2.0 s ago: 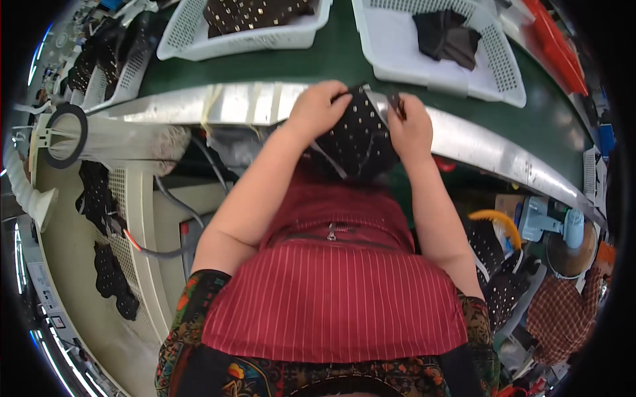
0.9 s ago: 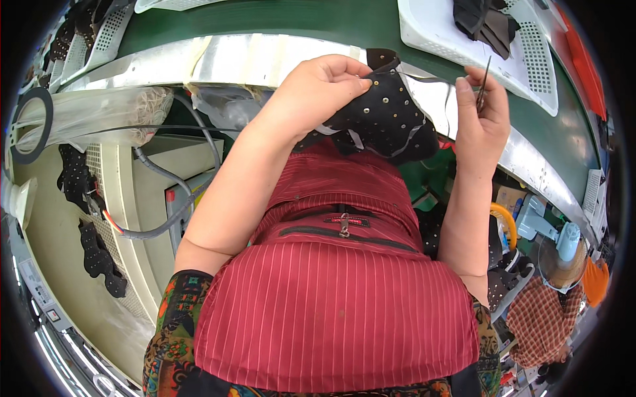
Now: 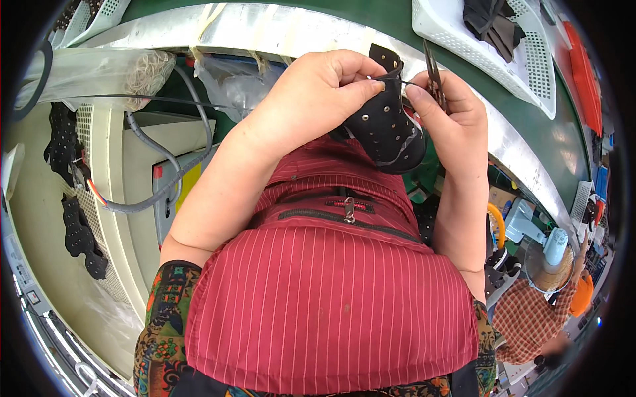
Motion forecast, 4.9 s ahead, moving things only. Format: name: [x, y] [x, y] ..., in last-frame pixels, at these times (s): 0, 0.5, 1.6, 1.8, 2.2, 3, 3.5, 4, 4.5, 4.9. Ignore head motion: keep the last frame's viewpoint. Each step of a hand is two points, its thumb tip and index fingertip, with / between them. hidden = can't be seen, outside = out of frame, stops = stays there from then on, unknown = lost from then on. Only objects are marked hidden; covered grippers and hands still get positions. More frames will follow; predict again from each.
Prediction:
black studded shoe upper: [388, 121] [384, 123] [385, 138] [385, 134] [383, 134] [380, 148] [382, 140] [383, 143] [375, 139] [379, 144]
metal thread snips: [434, 77] [435, 79] [445, 84] [444, 82] [436, 90] [436, 100] [443, 93] [429, 92] [427, 99] [439, 97]
thin black binding strip: [402, 82] [393, 90] [391, 95] [390, 93] [387, 94] [386, 103] [388, 101] [384, 102] hidden hidden
left hand: [376, 87]/[378, 80] [373, 92]/[374, 81] [372, 108]/[383, 99] [372, 108]/[382, 99] [372, 105]/[379, 97] [368, 109]/[371, 103] [365, 111]/[380, 97] [366, 115]/[381, 100] [361, 104]/[370, 96] [368, 114]/[383, 98]
right hand: [408, 92]/[412, 87] [407, 97]/[404, 94] [403, 99]/[405, 97] [404, 96]/[405, 94] [399, 99]/[402, 98] [401, 113]/[406, 106] [410, 102]/[418, 98] [401, 102]/[412, 96] [393, 114]/[401, 106] [409, 114]/[414, 105]

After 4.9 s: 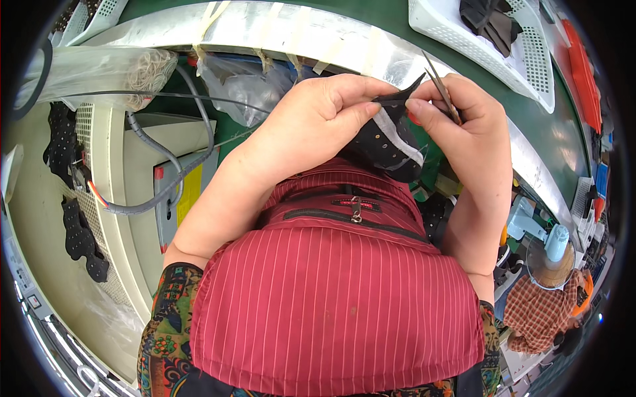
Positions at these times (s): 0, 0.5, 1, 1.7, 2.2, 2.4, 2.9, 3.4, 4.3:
black studded shoe upper: [386, 139] [392, 142] [384, 130] [388, 131] [376, 133] [363, 115] [249, 10] [157, 42] outside
metal thread snips: [443, 91] [424, 86] [446, 88] [432, 77] [396, 106] [384, 99] [409, 130] [464, 167] [451, 172]
thin black binding strip: hidden hidden hidden hidden hidden hidden hidden [387, 83] [390, 66]
left hand: [374, 109]/[388, 93] [376, 114]/[386, 100] [365, 95]/[372, 88] [366, 109]/[381, 100] [346, 101]/[353, 87] [338, 82]/[344, 70] outside unknown
right hand: [415, 108]/[418, 100] [404, 103]/[413, 94] [420, 99]/[423, 91] [408, 91]/[409, 90] [391, 106]/[394, 92] [380, 103]/[384, 84] [385, 140]/[393, 131] [440, 174]/[448, 172] [442, 168]/[440, 168]

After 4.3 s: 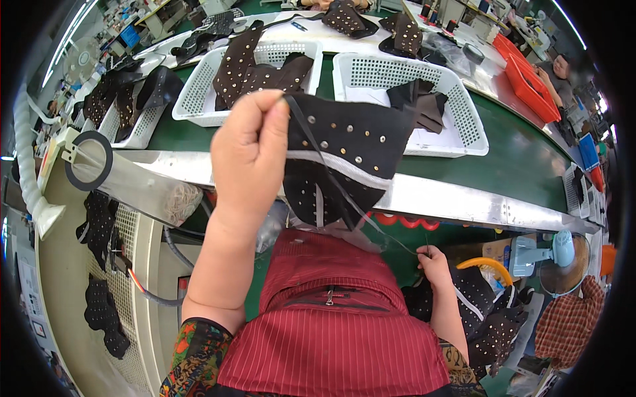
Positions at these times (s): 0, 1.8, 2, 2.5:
black studded shoe upper: [340, 154] [355, 204] stops
metal thread snips: [428, 250] [395, 180] [393, 182] [381, 199]
thin black binding strip: [343, 191] [370, 219] [369, 219] hidden
left hand: [279, 104]/[279, 99] [350, 183]/[354, 180] stops
right hand: [420, 250]/[418, 251] [369, 186]/[371, 188] [366, 191]/[371, 189] [368, 194]/[365, 181]

